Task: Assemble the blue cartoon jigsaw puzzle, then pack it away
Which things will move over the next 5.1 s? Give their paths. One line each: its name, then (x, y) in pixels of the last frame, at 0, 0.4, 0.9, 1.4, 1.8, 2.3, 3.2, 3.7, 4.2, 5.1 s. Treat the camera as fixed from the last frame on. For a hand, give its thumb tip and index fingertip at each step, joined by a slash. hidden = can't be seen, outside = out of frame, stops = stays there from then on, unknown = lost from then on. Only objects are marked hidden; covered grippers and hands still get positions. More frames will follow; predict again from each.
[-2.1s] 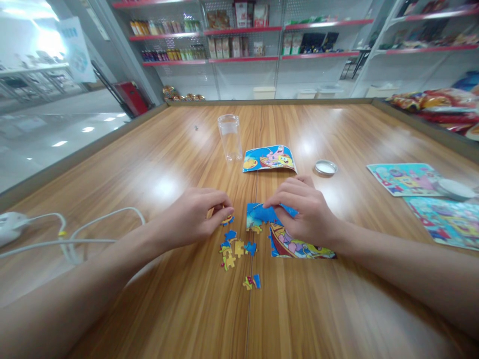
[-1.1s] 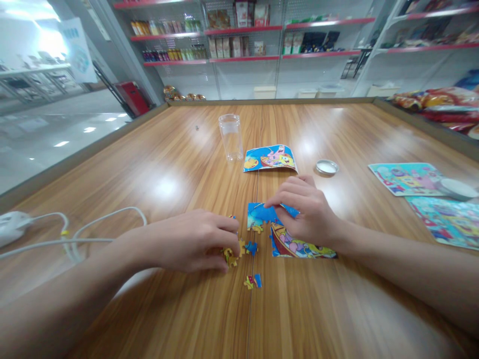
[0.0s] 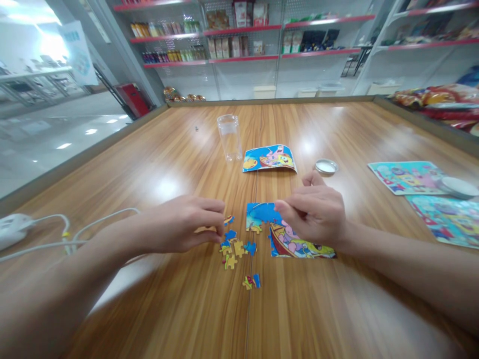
yellow puzzle piece with red tip: (229, 260) (231, 263) (234, 267) (250, 265) (246, 269) (249, 267) (249, 267) (249, 267) (250, 275) (264, 228)
blue puzzle piece with yellow tab: (251, 248) (251, 248) (251, 248) (251, 248) (251, 248) (251, 248) (252, 249) (246, 255) (236, 261) (236, 261)
left hand: (219, 235)/(220, 242) (226, 262)/(234, 270) (232, 269)/(239, 273) (250, 282)/(242, 264) (239, 265)/(247, 269) (245, 278)/(242, 256) (246, 268)/(252, 251) (243, 260)/(251, 254) (248, 245)/(266, 229) (248, 248)/(260, 232)
right hand: (279, 204)/(295, 221) (276, 207)/(299, 222) (276, 207)/(297, 222) (276, 206)/(297, 221) (276, 205)/(297, 221) (276, 206)/(297, 222) (260, 253)/(273, 257) (255, 276)/(266, 269) (259, 273)/(265, 275) (272, 220)/(268, 224)

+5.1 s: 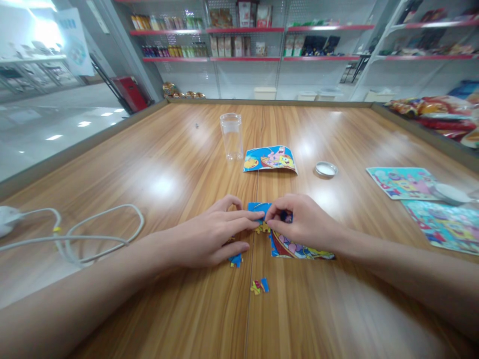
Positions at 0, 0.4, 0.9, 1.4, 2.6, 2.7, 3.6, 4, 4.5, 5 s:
yellow puzzle piece with red tip: (264, 228) (262, 229) (265, 227) (263, 228) (259, 250) stops
blue puzzle piece with yellow tab: (237, 261) (237, 261) (237, 261) (237, 261) (237, 260) (238, 260) (267, 219) stops
left hand: (247, 248)/(260, 231) (246, 249)/(255, 235) (245, 249)/(253, 236) (245, 248)/(253, 236) (238, 268)/(237, 256) (240, 266)/(239, 259) (248, 232)/(260, 227) (247, 234)/(257, 228) stops
right hand: (272, 221)/(268, 224) (269, 228)/(265, 227) (279, 208)/(272, 210) (271, 226)/(268, 225) (270, 220)/(275, 227) (272, 216)/(276, 223) (269, 217)/(268, 220) (277, 219)/(270, 219) (270, 222)/(271, 227) (267, 220)/(273, 227)

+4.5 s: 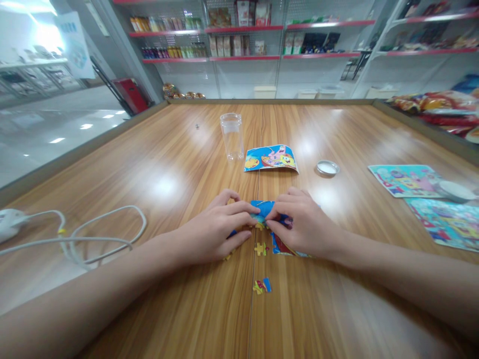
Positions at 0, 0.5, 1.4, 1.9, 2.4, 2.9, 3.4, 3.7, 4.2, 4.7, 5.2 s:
yellow puzzle piece with red tip: (261, 249) (261, 249) (261, 249) (261, 249) (260, 249) (261, 250) (261, 250) (260, 250) (261, 267) stops
blue puzzle piece with orange stripe: hidden hidden hidden hidden (231, 220) (239, 227) (247, 225) (238, 226) (240, 257) (243, 263) (243, 263)
left hand: (250, 233)/(258, 229) (250, 234)/(256, 231) (248, 233)/(263, 226) (233, 218)/(236, 216) (227, 221)/(227, 224) (233, 226)/(235, 227) (243, 225)/(251, 227) (236, 223)/(240, 227) (236, 247)/(243, 252) (222, 245)/(218, 239) (214, 245)/(212, 242)
right hand: (272, 222)/(273, 227) (269, 220)/(275, 227) (284, 206)/(278, 205) (275, 215)/(265, 211) (260, 259)/(263, 246) (262, 238)/(264, 237) (268, 233)/(264, 231) (265, 255)/(263, 248) (262, 263)/(264, 260) (267, 261)/(256, 262) (268, 256)/(261, 258)

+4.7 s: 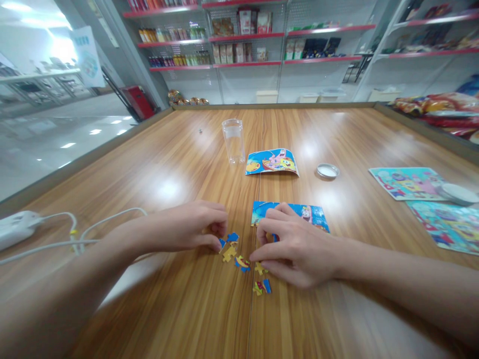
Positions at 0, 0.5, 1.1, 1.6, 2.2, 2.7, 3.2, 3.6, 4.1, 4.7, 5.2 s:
yellow puzzle piece: (229, 253) (229, 253) (229, 253) (229, 253) (229, 253) (229, 253) (229, 253) (229, 253) (233, 253) (252, 229) (252, 231)
yellow and blue puzzle piece: (223, 244) (219, 243) (221, 252) (220, 245) (217, 242) (235, 240) (250, 233) (248, 235) (250, 262) stops
left hand: (223, 246)/(219, 241) (215, 247)/(213, 244) (216, 252)/(214, 252) (219, 254)/(219, 244) (216, 242)/(217, 242) (247, 231)/(258, 233) (247, 240)/(244, 232) (230, 233)/(233, 233) (229, 257)/(232, 253) (253, 235)/(249, 229) (254, 239)/(252, 230)
right hand: (266, 263)/(256, 263) (267, 258)/(260, 260) (267, 254)/(262, 258) (269, 299)/(258, 280) (271, 257)/(266, 256) (270, 222)/(267, 225) (270, 221)/(267, 226) (264, 247)/(252, 244) (268, 232)/(261, 233) stops

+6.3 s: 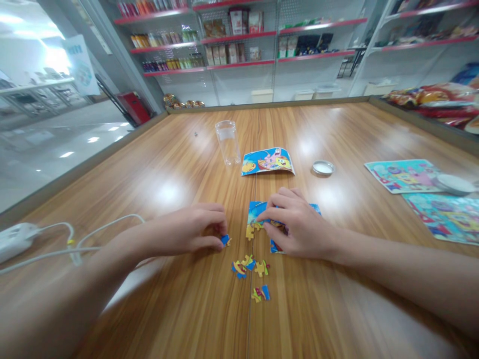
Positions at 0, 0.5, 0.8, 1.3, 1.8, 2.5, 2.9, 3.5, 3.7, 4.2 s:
yellow puzzle piece with red tip: (261, 268) (261, 268) (261, 268) (261, 268) (262, 268) (261, 250) (264, 247) (257, 238) (257, 236) (255, 234)
mostly blue puzzle piece: (226, 240) (229, 249) stops
left hand: (225, 245)/(220, 242) (227, 241)/(229, 245) (248, 265)/(250, 261) (247, 236)/(255, 234) (245, 234)/(259, 224) (247, 237)/(258, 235) stops
right hand: (268, 224)/(261, 225) (269, 226)/(261, 227) (275, 210)/(269, 213) (269, 214)/(261, 209) (265, 269)/(273, 264) (265, 256)/(268, 246) (270, 246)/(268, 243) (268, 236)/(265, 234) (260, 241)/(269, 236) (265, 237)/(266, 237)

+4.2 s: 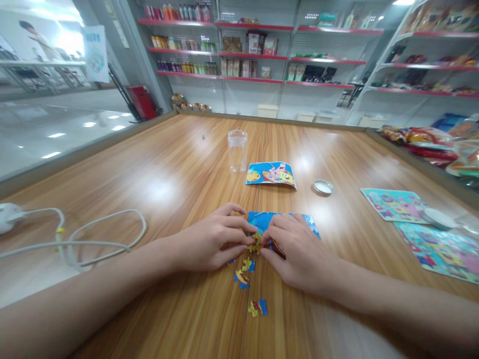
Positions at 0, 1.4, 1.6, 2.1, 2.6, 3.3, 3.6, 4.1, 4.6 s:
red, yellow and blue puzzle piece: (258, 308) (258, 308) (258, 308) (258, 308) (258, 308) (258, 308) (260, 310) (259, 239) (259, 242)
left hand: (247, 248)/(259, 249) (227, 236)/(226, 237) (224, 236)/(221, 238) (226, 266)/(226, 257) (228, 261)/(228, 262) (220, 238)/(255, 246) (233, 247)/(254, 253) (240, 246)/(256, 246) (241, 250)/(256, 250)
right hand: (264, 249)/(265, 249) (255, 268)/(256, 267) (255, 271)/(262, 269) (252, 275)/(265, 271) (255, 275)/(263, 279) (262, 299)/(266, 292) (265, 314)/(267, 308) (268, 242)/(267, 245) (263, 242)/(262, 246)

